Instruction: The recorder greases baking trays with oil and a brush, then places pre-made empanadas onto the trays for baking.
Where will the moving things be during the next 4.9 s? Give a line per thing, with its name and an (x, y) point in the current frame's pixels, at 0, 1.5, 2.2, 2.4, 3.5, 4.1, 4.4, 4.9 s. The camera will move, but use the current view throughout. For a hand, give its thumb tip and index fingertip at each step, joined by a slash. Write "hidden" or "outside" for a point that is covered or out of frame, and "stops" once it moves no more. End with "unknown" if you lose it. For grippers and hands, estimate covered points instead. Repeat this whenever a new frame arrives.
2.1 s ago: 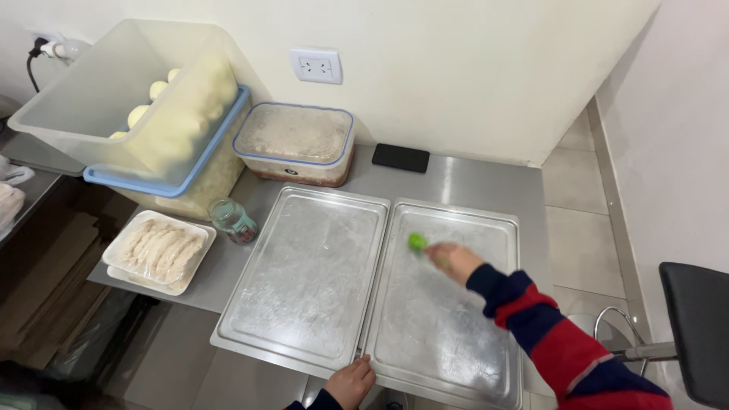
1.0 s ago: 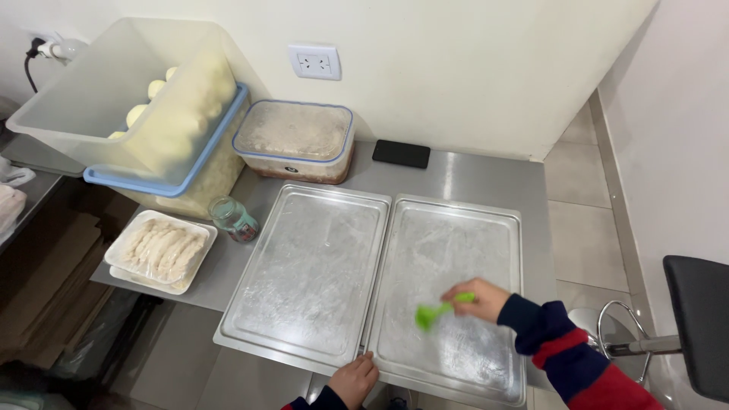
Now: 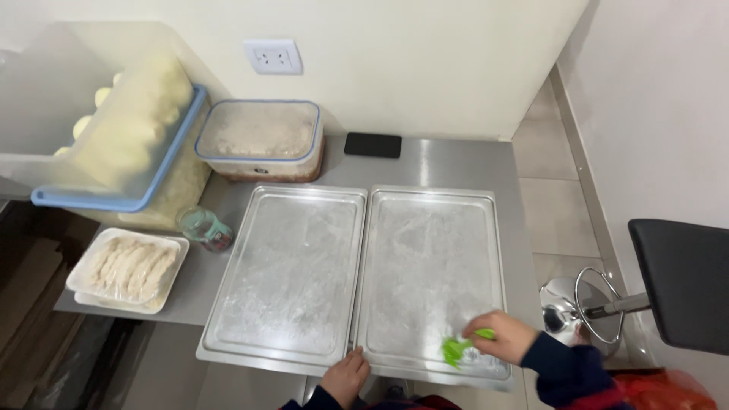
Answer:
green silicone brush: (466, 343) (452, 321) (435, 270) (427, 323) (397, 292) (479, 320) (495, 254) (469, 198)
right hand: (473, 341)/(463, 337) (460, 315)/(450, 319) (444, 263)/(434, 263) (437, 308)/(427, 310) (405, 287)/(398, 288) (486, 316)/(480, 315) (502, 252)/(497, 248) (474, 187)/(473, 189)

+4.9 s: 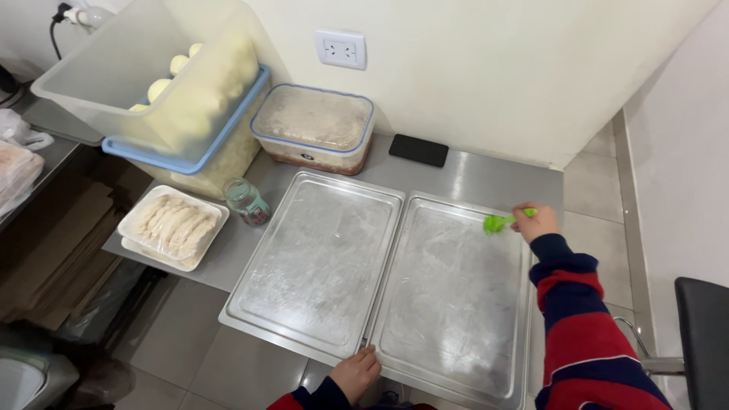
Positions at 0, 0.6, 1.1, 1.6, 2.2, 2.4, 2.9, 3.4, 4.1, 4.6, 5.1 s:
green silicone brush: (508, 220) (425, 216) (407, 314) (448, 305) (462, 317) (469, 317) (359, 296) (199, 341) outside outside outside
small glass oil jar: (248, 203) (248, 203) (248, 203) (248, 203) (243, 198) (238, 197) (288, 282) (167, 369) outside outside outside
left hand: (371, 374)/(373, 366) (372, 373)/(374, 363) (369, 373)/(375, 361) (324, 309)/(322, 290) (265, 204)/(231, 191) (261, 202)/(228, 188) (302, 303)/(276, 257) (204, 379)/(149, 348) outside outside outside
right hand: (516, 209)/(514, 211) (434, 211)/(429, 210) (417, 313)/(411, 311) (457, 316)/(453, 304) (473, 325)/(472, 313) (478, 326)/(480, 314) (388, 303)/(379, 293) (200, 339)/(192, 331) outside outside outside

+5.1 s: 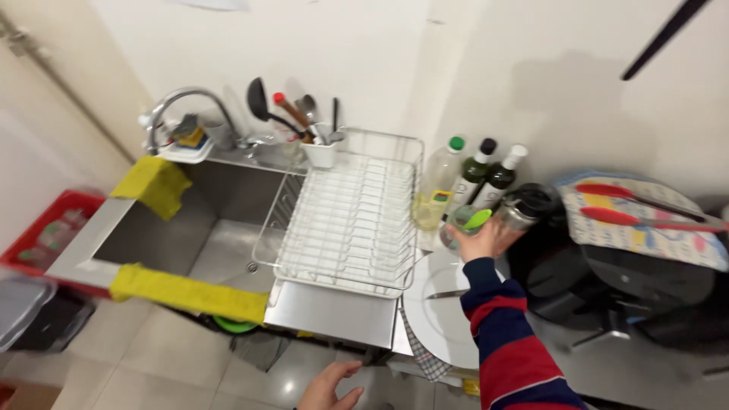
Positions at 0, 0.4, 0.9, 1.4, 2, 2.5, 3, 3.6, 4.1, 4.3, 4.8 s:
green silicone brush: (473, 222) (460, 210) (464, 196) hidden hidden hidden hidden hidden hidden hidden hidden
small glass oil jar: (462, 227) (450, 217) (441, 211) hidden hidden hidden hidden hidden hidden hidden hidden
left hand: (360, 392)/(357, 364) (346, 400)/(341, 376) (324, 395)/(320, 372) (217, 382)/(216, 382) outside outside outside outside outside outside outside
right hand: (446, 227)/(476, 212) (438, 212)/(467, 198) (444, 215)/(467, 192) (219, 311)/(213, 308) outside outside outside outside outside outside outside

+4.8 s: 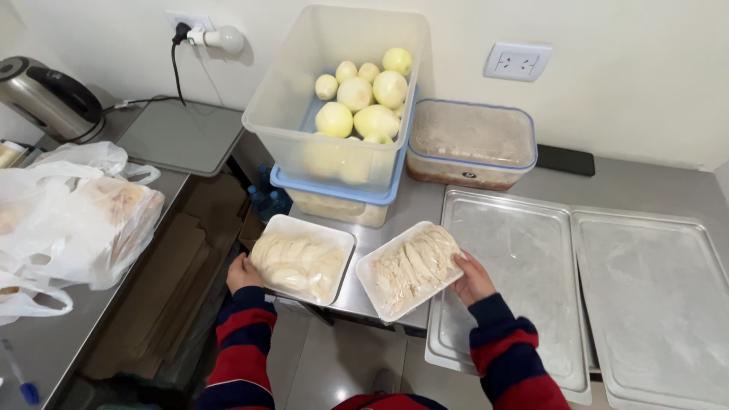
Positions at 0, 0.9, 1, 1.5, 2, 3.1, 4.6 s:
foam tray of speckled empanadas: (411, 270) (392, 271) (394, 270) (401, 265) (396, 271) stops
clear plastic wrap: (411, 270) (393, 272) (395, 271) (402, 274) (398, 286) (393, 292) (394, 292)
left hand: (247, 258)/(243, 252) (383, 323)/(390, 313) (387, 321)/(394, 310) (397, 313)/(406, 302) (382, 319)/(372, 311) (366, 324)/(363, 327) (362, 315)/(370, 318)
right hand: (458, 255)/(447, 246) (423, 286)/(415, 273) (420, 301)/(414, 284) (412, 326)/(411, 319) (411, 337)/(408, 338) (398, 347)/(401, 358) (388, 334)/(377, 331)

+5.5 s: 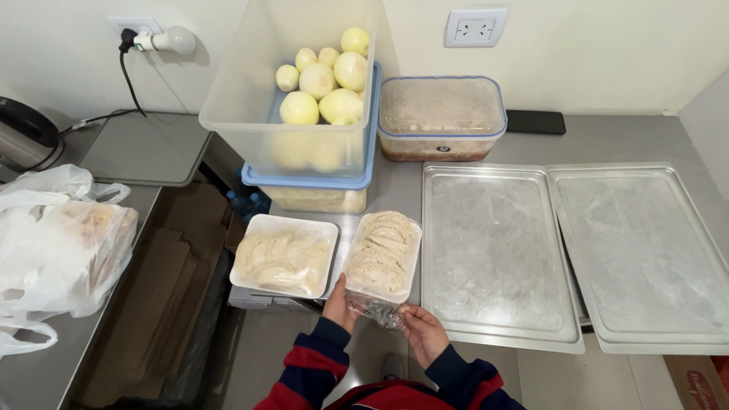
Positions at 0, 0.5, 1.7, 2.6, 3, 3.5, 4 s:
foam tray of speckled empanadas: (383, 256) (379, 257) (377, 259) (373, 255) stops
left hand: (341, 275)/(355, 275) (345, 273)/(355, 262) (334, 282)/(344, 264) (334, 278)/(343, 261) (338, 275)/(346, 263) (344, 275)/(345, 266) (355, 294)/(345, 268)
right hand: (408, 313)/(399, 307) (413, 308)/(408, 308) (419, 250)/(407, 247) (426, 260)/(414, 257) (419, 283)/(413, 282) (415, 317)/(408, 311) (422, 314)/(417, 309)

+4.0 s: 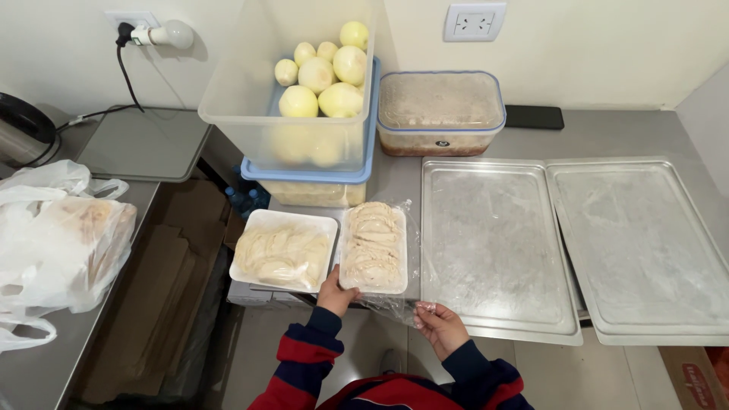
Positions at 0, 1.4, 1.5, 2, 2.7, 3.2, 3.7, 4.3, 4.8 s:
clear plastic wrap: (380, 266) (381, 269) (380, 269) (377, 266) (375, 259) (375, 261) (374, 253) (375, 249) (372, 247)
left hand: (356, 290)/(345, 264) (384, 325)/(392, 315) (386, 329)/(392, 319) (384, 336)/(390, 326) (388, 322)/(373, 298) (355, 303)/(327, 277) (353, 293)/(331, 261) (349, 298)/(350, 274) (339, 295)/(329, 271)
right hand: (422, 310)/(418, 306) (429, 304)/(441, 299) (418, 311)/(424, 296) (396, 314)/(393, 310) (404, 262)/(400, 263) (416, 264)/(404, 246) (391, 289)/(381, 272) (405, 283)/(394, 249) (417, 278)/(406, 243)

